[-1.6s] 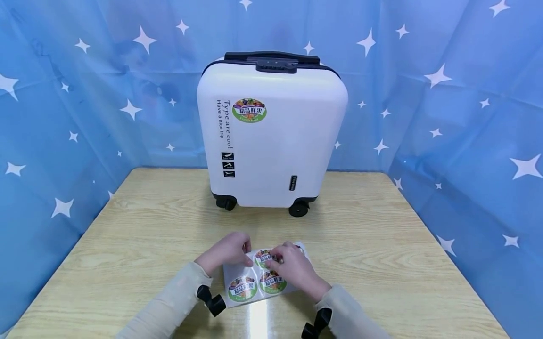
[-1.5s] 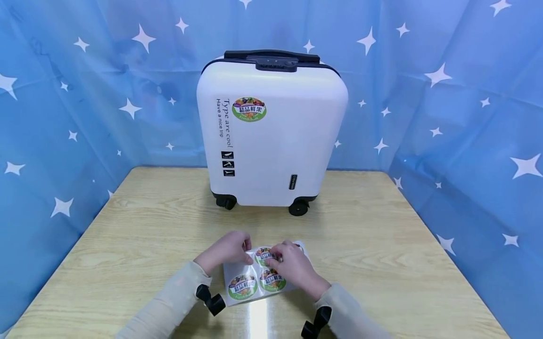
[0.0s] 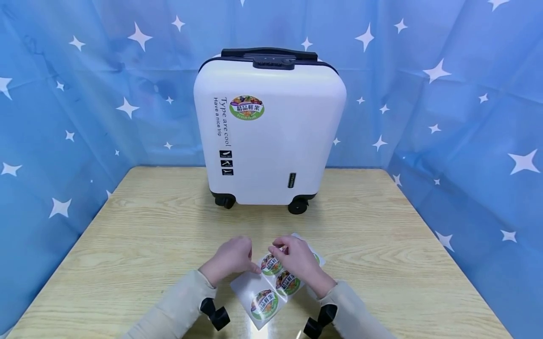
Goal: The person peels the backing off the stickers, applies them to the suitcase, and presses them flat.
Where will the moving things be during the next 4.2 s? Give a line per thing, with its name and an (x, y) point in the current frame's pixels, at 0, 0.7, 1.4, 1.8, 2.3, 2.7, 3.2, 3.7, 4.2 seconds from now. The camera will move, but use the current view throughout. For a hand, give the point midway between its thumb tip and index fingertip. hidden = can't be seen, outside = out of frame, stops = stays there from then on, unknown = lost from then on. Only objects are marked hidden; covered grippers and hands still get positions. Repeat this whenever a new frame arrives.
white sticker backing sheet: (277, 280) (277, 274) (273, 264) stops
oval fruit sticker: (272, 264) (271, 258) (270, 247) (271, 245) (272, 244) (271, 244) (272, 243) stops
left hand: (261, 268) (258, 268) (258, 252) (262, 246) (268, 241) stops

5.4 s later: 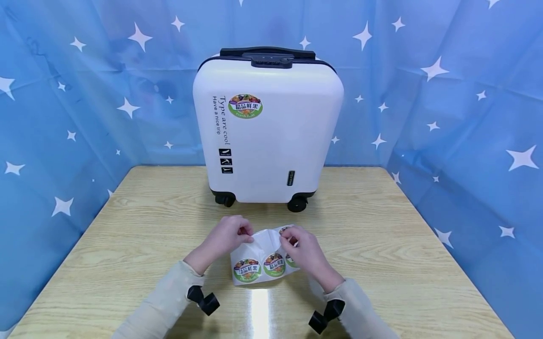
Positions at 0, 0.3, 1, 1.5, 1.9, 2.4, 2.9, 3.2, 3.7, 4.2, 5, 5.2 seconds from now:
white sticker backing sheet: (267, 255) (267, 255) (262, 259) (263, 266) stops
oval fruit sticker: (277, 241) (278, 239) (285, 235) (282, 230) (277, 224) (271, 223) (269, 228) (270, 223) (267, 227) stops
left hand: (259, 239) (254, 240) (249, 242) (252, 238) (261, 226) (269, 219) (273, 220) (270, 222) stops
right hand: (288, 241) (292, 240) (299, 236) (298, 231) (295, 226) (289, 226) (281, 236) (279, 237) (284, 233) stops

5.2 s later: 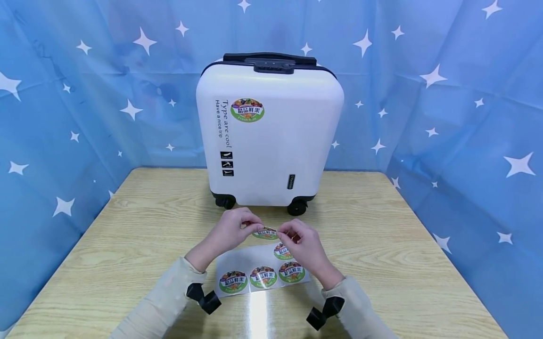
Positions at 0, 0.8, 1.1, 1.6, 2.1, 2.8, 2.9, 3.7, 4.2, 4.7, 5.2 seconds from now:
oval fruit sticker: (266, 233) (272, 224) (272, 222) (274, 213) (274, 204) (278, 195) (279, 194) (279, 178) (281, 168) (281, 159) (282, 151)
left hand: (269, 228) (267, 224) (267, 222) (268, 214) (268, 208) (272, 197) (273, 196) (273, 180) (273, 171) (273, 161) (274, 152)
right hand: (285, 234) (292, 225) (293, 223) (295, 213) (296, 205) (300, 194) (301, 192) (302, 176) (304, 166) (304, 158) (305, 149)

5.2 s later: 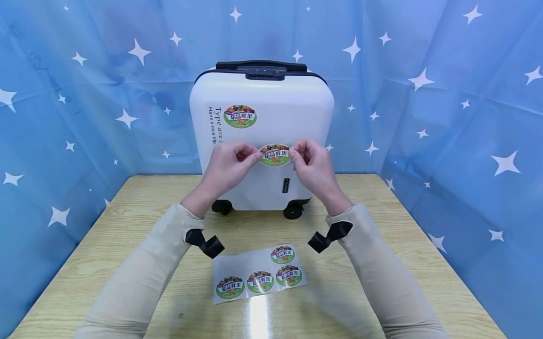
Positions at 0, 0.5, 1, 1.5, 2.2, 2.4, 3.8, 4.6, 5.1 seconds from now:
oval fruit sticker: (275, 154) (274, 144) (276, 134) (277, 127) (277, 120) (276, 118) stops
left hand: (267, 156) (266, 144) (268, 135) (270, 125) (270, 118) (269, 117) (270, 116) (268, 112) (274, 113)
right hand: (297, 152) (296, 143) (298, 134) (299, 125) (299, 120) (298, 117) (300, 115) (300, 115) (292, 113)

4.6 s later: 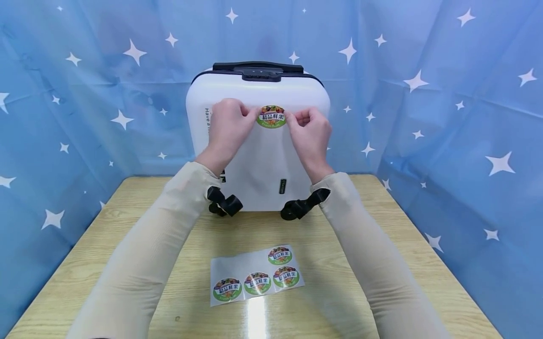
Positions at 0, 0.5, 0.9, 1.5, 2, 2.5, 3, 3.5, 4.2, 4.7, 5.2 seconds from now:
left hand: (264, 113) (270, 114) (270, 122) (269, 132) (271, 149) (270, 181) (267, 204) (262, 223) (255, 236) (257, 240) (257, 242)
right hand: (297, 116) (289, 115) (288, 122) (288, 130) (282, 128) (275, 115) (274, 120) (268, 117) (268, 130) (270, 146) (271, 166)

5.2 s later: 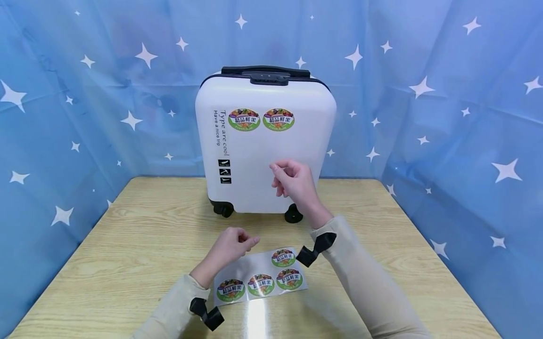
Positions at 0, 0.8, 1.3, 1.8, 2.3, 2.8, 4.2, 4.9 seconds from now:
white sticker backing sheet: (260, 276) (260, 276) (260, 276) (260, 276) (260, 276) (259, 274) (262, 271) (264, 266)
left hand: (262, 243) (263, 243) (264, 244) (270, 250) (267, 256) (266, 257) (269, 254) (273, 246)
right hand: (278, 168) (286, 193) (289, 216) (290, 242) (290, 257) (291, 261) (290, 254) (286, 252)

